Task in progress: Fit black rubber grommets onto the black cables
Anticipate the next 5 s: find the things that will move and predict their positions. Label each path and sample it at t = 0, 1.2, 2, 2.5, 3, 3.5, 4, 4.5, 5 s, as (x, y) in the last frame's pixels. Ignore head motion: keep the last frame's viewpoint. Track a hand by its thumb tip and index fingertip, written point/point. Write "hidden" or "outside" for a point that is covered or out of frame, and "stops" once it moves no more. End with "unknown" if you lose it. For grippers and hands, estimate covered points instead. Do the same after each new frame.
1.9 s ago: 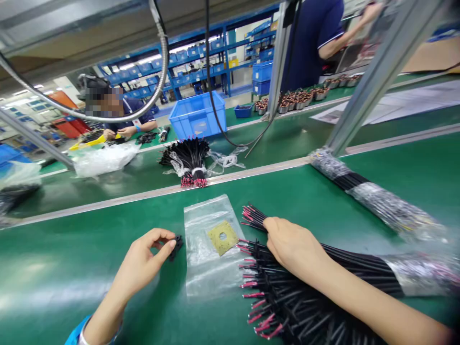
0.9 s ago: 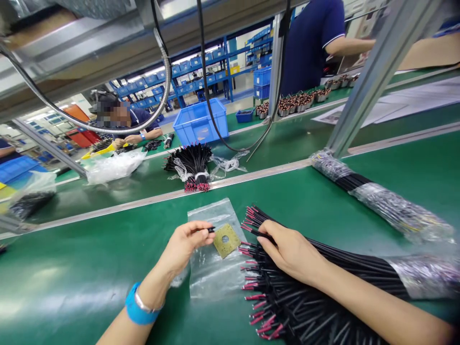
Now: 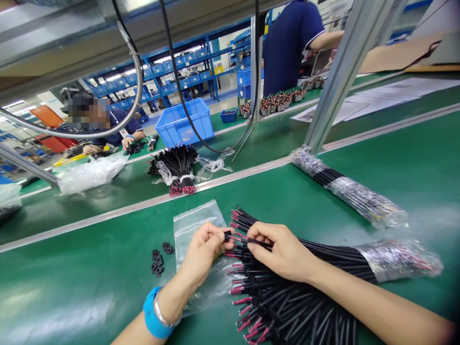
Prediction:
black rubber grommet: (227, 236) (248, 249) (247, 253) hidden hidden hidden hidden hidden hidden
black rubber grommet: hidden hidden hidden (165, 250) (197, 244) (209, 242) (225, 240) (226, 239) (244, 248)
left hand: (226, 231)/(220, 238) (257, 253)/(250, 256) (244, 257)/(238, 236) (159, 254)/(172, 244) (190, 241)/(195, 242) (221, 247)/(224, 252) (222, 232)/(218, 242) (221, 234)/(219, 245) (249, 254)/(240, 247)
right hand: (252, 245)/(254, 249) (254, 246)/(257, 255) (250, 252)/(258, 257) (247, 243)/(248, 246) (250, 242)/(248, 242) (249, 244)/(249, 245) (250, 248)/(245, 252) (250, 246)/(246, 252) (257, 247)/(257, 253)

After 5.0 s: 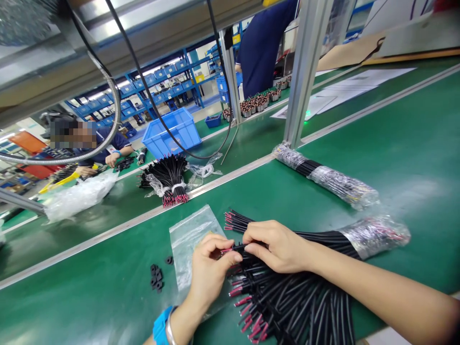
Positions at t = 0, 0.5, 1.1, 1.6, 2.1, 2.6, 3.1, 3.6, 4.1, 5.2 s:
yellow square pad with hole: (203, 250) (203, 250) (203, 250) (203, 250) (203, 250) (203, 250) (203, 250) (208, 253) (191, 234) (202, 242)
bundle of black cables with red tips: (305, 268) (303, 266) (304, 269) (307, 266) (314, 282) (310, 273) (307, 264) stops
left hand: (242, 254)/(234, 249) (246, 254)/(239, 237) (236, 250)/(239, 241) (248, 261)/(248, 254) (277, 340)/(269, 285) (258, 323)/(256, 286) (237, 301)/(237, 275) (192, 252)/(194, 250) (180, 246)/(185, 247) (194, 257)/(196, 258)
right hand: (250, 246)/(251, 252) (247, 240)/(249, 248) (247, 236)/(247, 244) (254, 231)/(254, 232) (260, 241)/(256, 239) (257, 258)/(254, 258) (254, 248)/(256, 254) (256, 253)/(257, 257) stops

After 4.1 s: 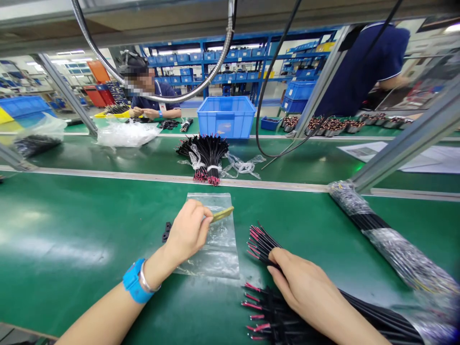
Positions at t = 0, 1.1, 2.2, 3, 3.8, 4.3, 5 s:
yellow square pad with hole: (221, 215) (221, 226) (216, 225) stops
bundle of black cables with red tips: (345, 316) (342, 315) (335, 313) (340, 315) (354, 330) (361, 332) (357, 332)
black rubber grommet: hidden hidden (176, 221) (191, 210) (227, 230) (258, 247) (256, 245)
left hand: (208, 219)/(212, 222) (210, 235)/(211, 237) (172, 222)/(173, 223) (191, 212)/(191, 208) (223, 233)/(220, 236) (258, 240)/(249, 248) (257, 247)/(249, 249)
right hand: (277, 266)/(275, 270) (276, 267)/(276, 272) (273, 265)/(276, 270) (275, 267)/(277, 273) (277, 261)/(283, 264) (277, 258)/(282, 263) (277, 260)/(269, 263)

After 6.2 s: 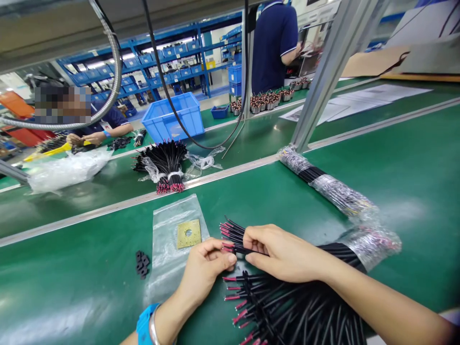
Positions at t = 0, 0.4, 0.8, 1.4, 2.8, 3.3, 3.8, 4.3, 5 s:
bundle of black cables with red tips: (309, 286) (304, 281) (303, 280) (298, 285) (284, 271) (293, 279) (303, 281) stops
black rubber grommet: (236, 248) (237, 255) (239, 260) (242, 263) hidden hidden hidden hidden hidden
black rubber grommet: hidden hidden hidden hidden hidden (184, 242) (209, 240) (218, 244) (231, 256)
left hand: (236, 257)/(232, 249) (241, 265)/(233, 257) (243, 266)/(235, 266) (250, 276)/(243, 263) (134, 280)/(133, 284) (179, 244)/(184, 240) (204, 238)/(200, 230) (216, 251)/(212, 245) (236, 262)/(234, 257)
right hand: (253, 257)/(255, 256) (249, 254)/(251, 260) (250, 259)/(253, 263) (246, 263)/(252, 264) (242, 249)/(234, 243) (242, 243)/(236, 241) (242, 248)/(244, 254) (243, 252)/(243, 257) (245, 254)/(251, 266)

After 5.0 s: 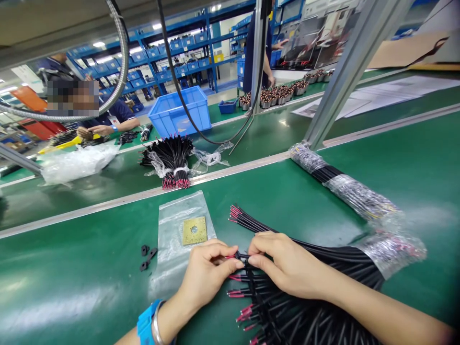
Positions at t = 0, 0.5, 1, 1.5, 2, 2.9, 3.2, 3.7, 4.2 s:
bundle of black cables with red tips: (318, 286) (320, 286) (319, 297) (322, 285) (318, 280) (308, 274) (312, 280) (318, 280) (322, 285)
black rubber grommet: (239, 256) (248, 264) (246, 263) hidden hidden hidden hidden hidden hidden
black rubber grommet: hidden hidden hidden hidden hidden (155, 245) (183, 241) (202, 242) (225, 242)
left hand: (243, 263)/(241, 257) (256, 269)/(255, 262) (239, 267)/(239, 253) (242, 287)/(249, 272) (205, 260)/(209, 249) (153, 248)/(156, 247) (179, 245)/(186, 239) (201, 236)/(202, 244) (225, 240)/(218, 250)
right hand: (254, 256)/(260, 268) (252, 258)/(260, 275) (249, 264)/(254, 270) (264, 245)/(262, 247) (264, 242)/(260, 247) (251, 244)/(245, 235) (249, 245)/(254, 252) (251, 245)/(251, 248) (253, 248)/(256, 253)

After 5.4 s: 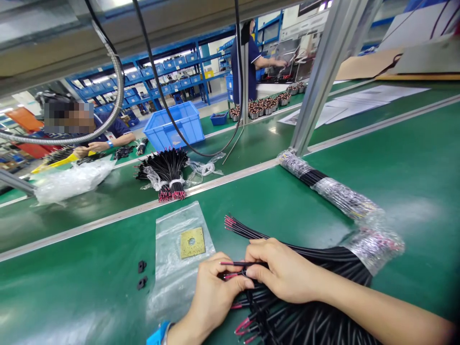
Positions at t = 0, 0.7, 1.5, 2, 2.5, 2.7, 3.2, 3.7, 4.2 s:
bundle of black cables with red tips: (313, 292) (312, 292) (288, 282) (287, 282) (286, 279) (287, 275) (303, 289) (309, 289) (312, 288)
black rubber grommet: hidden hidden (139, 284) (136, 273) (141, 273) (142, 273) (192, 243) (205, 244) (218, 249)
left hand: (252, 278)/(247, 274) (256, 279)/(250, 272) (136, 288)/(140, 283) (134, 277)/(138, 281) (140, 292)/(143, 286) (143, 279)/(144, 274) (186, 245)/(191, 245) (204, 245)/(206, 248) (219, 250)/(212, 256)
right hand: (250, 267)/(257, 274) (252, 269)/(262, 276) (246, 260)/(242, 253) (245, 259)/(241, 253) (245, 259)/(242, 255) (243, 257)/(242, 254) (244, 254)/(245, 258) stops

